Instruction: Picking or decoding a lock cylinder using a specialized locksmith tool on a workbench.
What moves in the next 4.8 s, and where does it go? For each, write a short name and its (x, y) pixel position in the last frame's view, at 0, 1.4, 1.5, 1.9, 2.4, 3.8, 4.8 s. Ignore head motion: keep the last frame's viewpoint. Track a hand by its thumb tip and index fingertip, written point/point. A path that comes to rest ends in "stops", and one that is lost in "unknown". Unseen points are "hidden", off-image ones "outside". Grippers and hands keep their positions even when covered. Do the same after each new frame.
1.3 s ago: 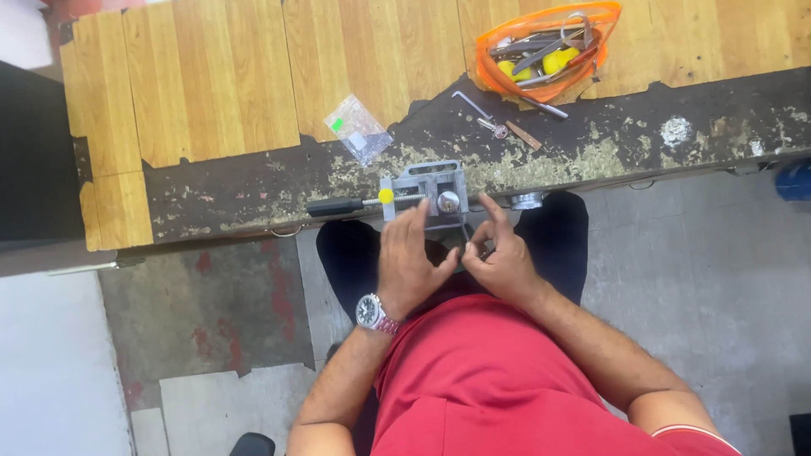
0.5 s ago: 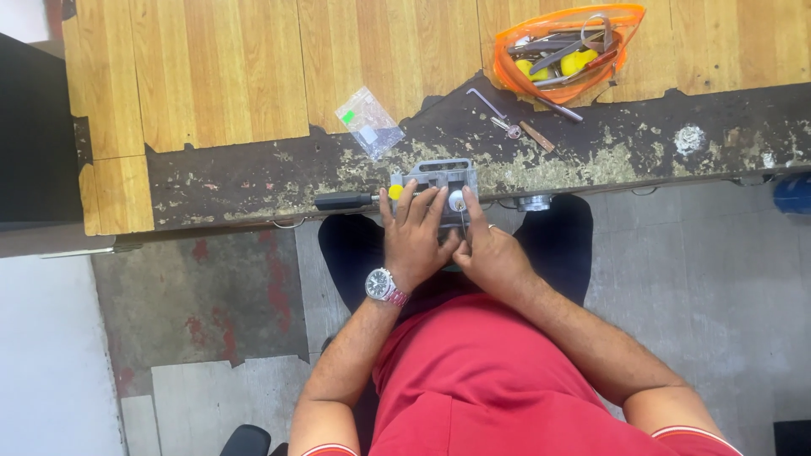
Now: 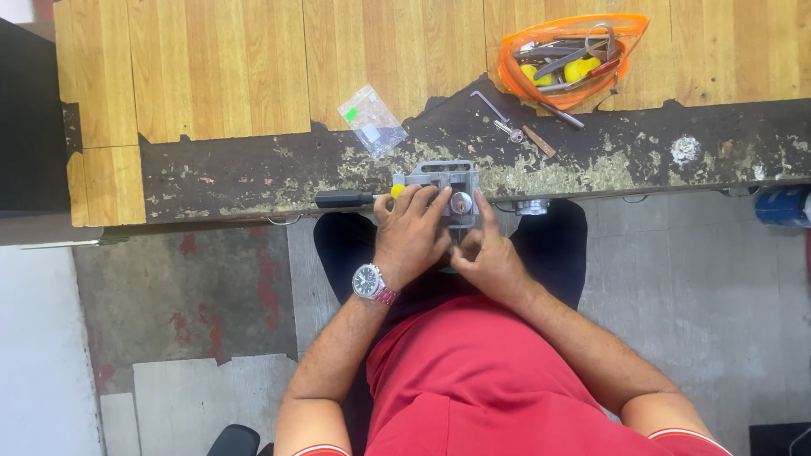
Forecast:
thin metal lock pick tool: (459, 237) (447, 232) (447, 232) (466, 226) (519, 183) (493, 228) (492, 205)
left hand: (440, 230)/(448, 191) (460, 229)/(447, 191) (459, 227)/(446, 190) (457, 228)/(444, 192) (454, 220)/(443, 192) stops
right hand: (457, 255)/(480, 190) (456, 253)/(458, 206) (463, 238)/(455, 206) (463, 224)/(461, 216) (520, 188)/(515, 181) (491, 212)/(483, 189) (497, 212)/(487, 200)

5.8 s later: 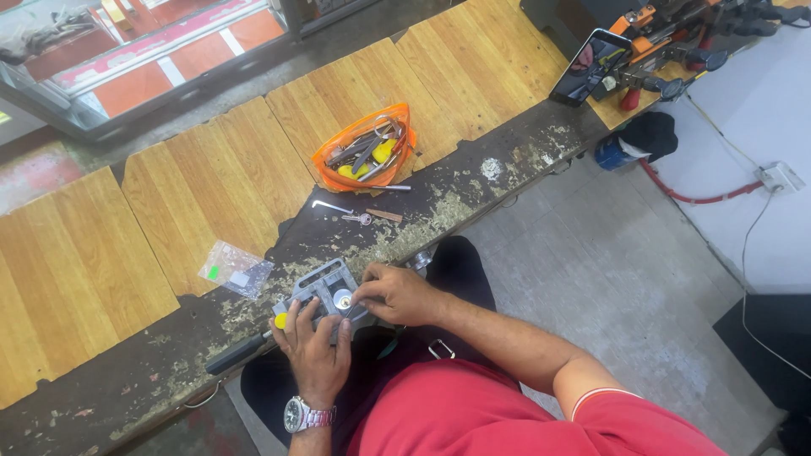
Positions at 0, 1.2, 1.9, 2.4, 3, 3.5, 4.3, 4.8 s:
thin metal lock pick tool: (356, 303) (341, 308) (326, 310) (330, 305) (358, 309) (356, 319) (356, 325) (360, 335)
left hand: (346, 322)/(342, 324) (343, 326)/(343, 326) (348, 321)/(338, 317) (346, 327)/(335, 330) (352, 317)/(325, 297) (338, 322)/(339, 314) (344, 324)/(346, 320) (341, 325)/(344, 322)
right hand: (362, 305)/(352, 302) (339, 311)/(334, 310) (328, 317)/(323, 305) (332, 308)/(326, 306) (363, 311)/(357, 317) (364, 319)/(365, 333) (359, 325)/(368, 333) (362, 336)/(356, 347)

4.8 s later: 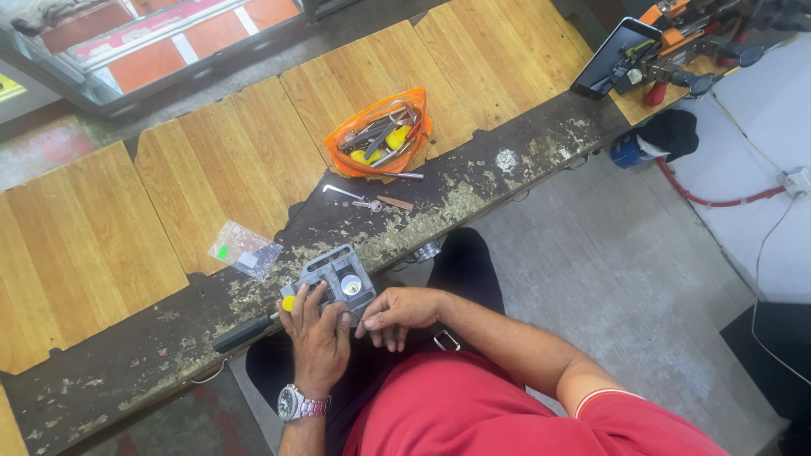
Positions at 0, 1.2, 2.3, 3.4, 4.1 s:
thin metal lock pick tool: (362, 326) (369, 308) (365, 302) (352, 313) (361, 303)
left hand: (344, 315)/(347, 312) (354, 317)/(329, 292) (356, 320)/(322, 288) (378, 347)/(325, 285) (370, 338)/(326, 285)
right hand: (365, 327)/(358, 337) (373, 305)/(368, 313) (370, 313)/(365, 305) (356, 315)/(356, 329) (358, 311)/(353, 323)

